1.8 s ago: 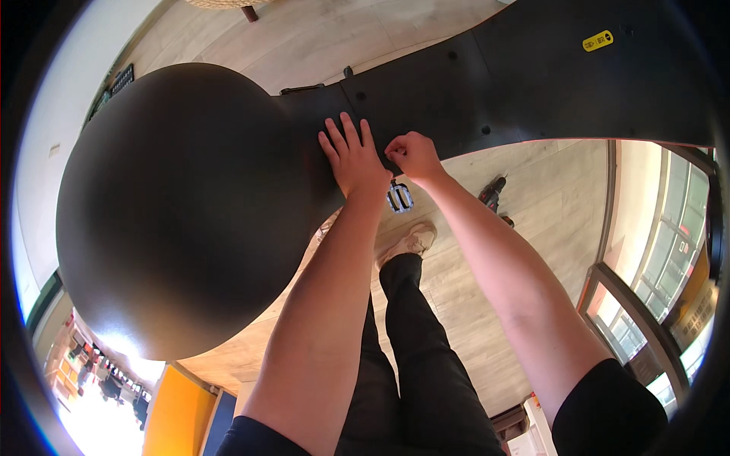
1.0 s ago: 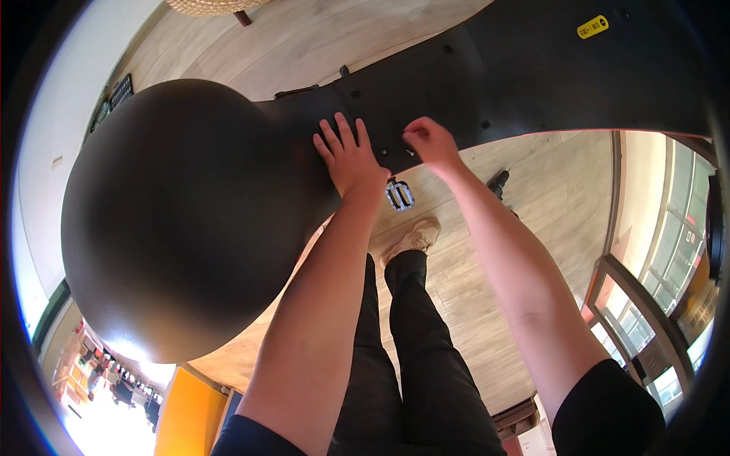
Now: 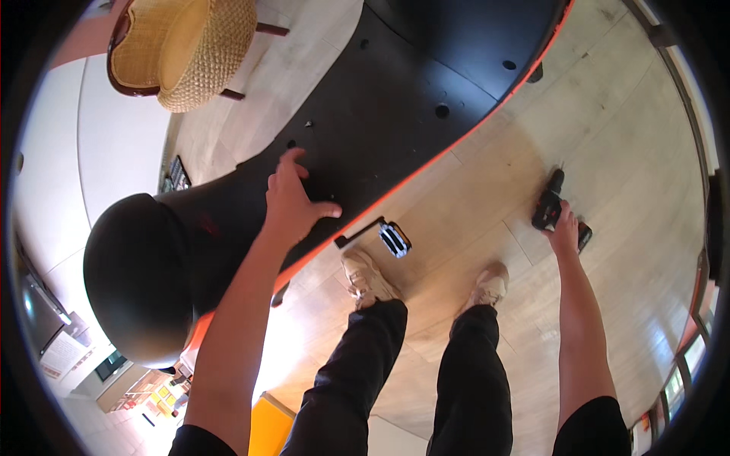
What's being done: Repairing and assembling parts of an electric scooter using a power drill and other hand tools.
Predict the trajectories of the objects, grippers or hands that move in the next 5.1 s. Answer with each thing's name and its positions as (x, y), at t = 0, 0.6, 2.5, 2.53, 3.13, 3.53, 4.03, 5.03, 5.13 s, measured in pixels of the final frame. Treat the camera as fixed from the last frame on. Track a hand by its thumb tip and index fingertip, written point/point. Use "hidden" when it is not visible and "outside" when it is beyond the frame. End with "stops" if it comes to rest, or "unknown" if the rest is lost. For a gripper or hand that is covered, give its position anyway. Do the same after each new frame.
black cordless drill: (555, 213) (547, 211) (357, 150) (359, 151) (360, 145) (361, 146) (349, 157) (357, 156) (358, 155)
left hand: (334, 201)/(305, 159) (260, 88)/(272, 82) (356, 263)/(340, 226) (356, 264)/(340, 226) (357, 261)/(342, 224) (359, 259)/(341, 219) (357, 253)/(338, 213) unknown
right hand: (545, 232)/(562, 200) (544, 229)/(552, 201) (294, 230)/(312, 217) (294, 230)/(312, 216) (300, 226)/(316, 214) (306, 223)/(318, 214) (290, 238)/(304, 224) (301, 225)/(303, 223) (302, 224)/(304, 222)

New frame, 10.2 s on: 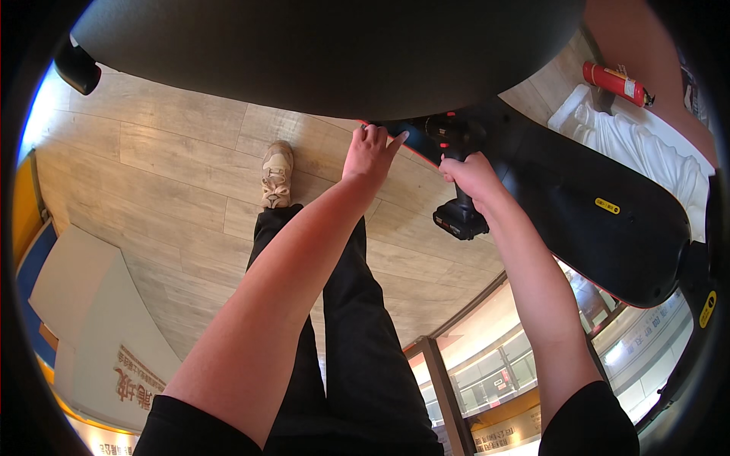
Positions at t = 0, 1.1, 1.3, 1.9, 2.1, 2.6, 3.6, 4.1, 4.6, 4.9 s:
black cordless drill: (456, 160) (474, 218) (462, 228) (427, 241) (436, 232) (453, 169) (453, 161) stops
right hand: (442, 168)/(443, 170) (460, 220)/(458, 208) (449, 233)/(444, 218) (411, 247)/(408, 245) (423, 239)/(419, 236) (438, 167)/(436, 164) (437, 158)/(440, 165) (435, 155)/(437, 164) (434, 164)/(440, 170) (434, 165)/(438, 170)

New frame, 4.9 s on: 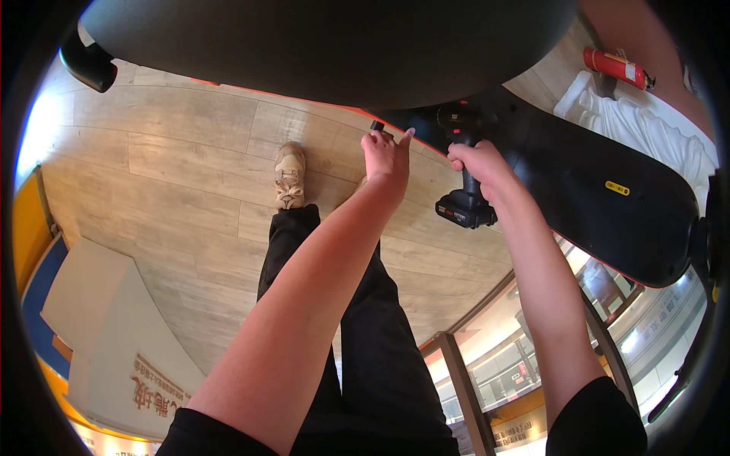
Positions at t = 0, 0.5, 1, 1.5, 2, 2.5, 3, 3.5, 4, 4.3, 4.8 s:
right hand: (451, 155)/(454, 160) (446, 158)/(450, 166) (446, 158)/(447, 163) (445, 157)/(445, 160) (441, 148)/(456, 141) (442, 153)/(458, 137) (439, 153)/(453, 141) (438, 155)/(453, 142) (440, 154)/(440, 157) stops

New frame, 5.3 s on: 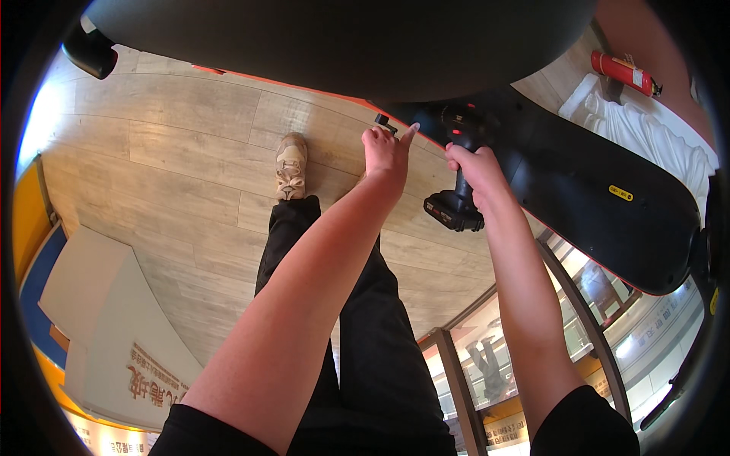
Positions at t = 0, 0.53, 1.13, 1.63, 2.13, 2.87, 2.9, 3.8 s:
black cordless drill: (463, 149) (465, 150) (463, 150) (464, 148) (466, 147) (467, 147) (467, 147) (479, 188)
right hand: (448, 150)/(452, 162) (450, 151)/(454, 163) (449, 151)/(453, 162) (450, 150)/(455, 160) (451, 148)/(456, 156) (451, 150)/(456, 158) (452, 150)/(456, 158) (460, 185)/(459, 182)

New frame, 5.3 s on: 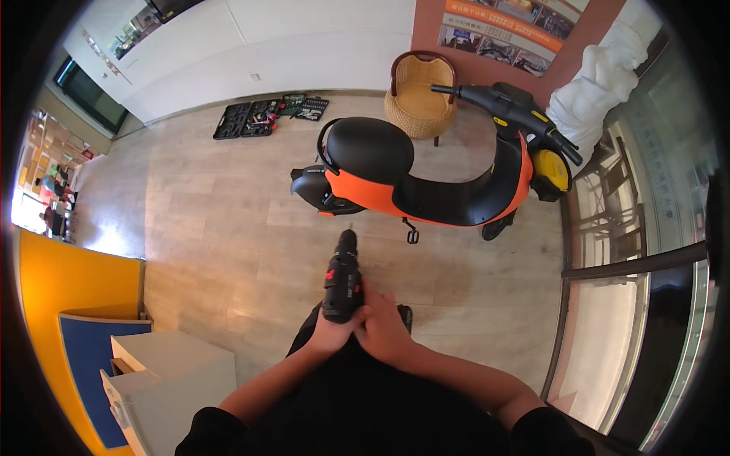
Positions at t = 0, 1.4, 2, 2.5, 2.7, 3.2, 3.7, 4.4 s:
black cordless drill: (343, 287) (209, 304) (251, 253) (316, 279) (349, 281) (372, 250) (376, 180) (482, 209)
left hand: (367, 310)/(357, 284) (218, 303)/(220, 303) (240, 268)/(274, 260) (306, 298)/(347, 301) (340, 300)/(377, 300) (374, 268)/(396, 259) (387, 195)/(391, 191) (482, 227)/(484, 221)
right hand: (355, 320)/(362, 279) (295, 341)/(292, 334) (292, 317)/(291, 313) (323, 315)/(330, 304) (353, 314)/(360, 303) (418, 291)/(407, 292) (472, 264)/(465, 265) (459, 228)/(486, 222)

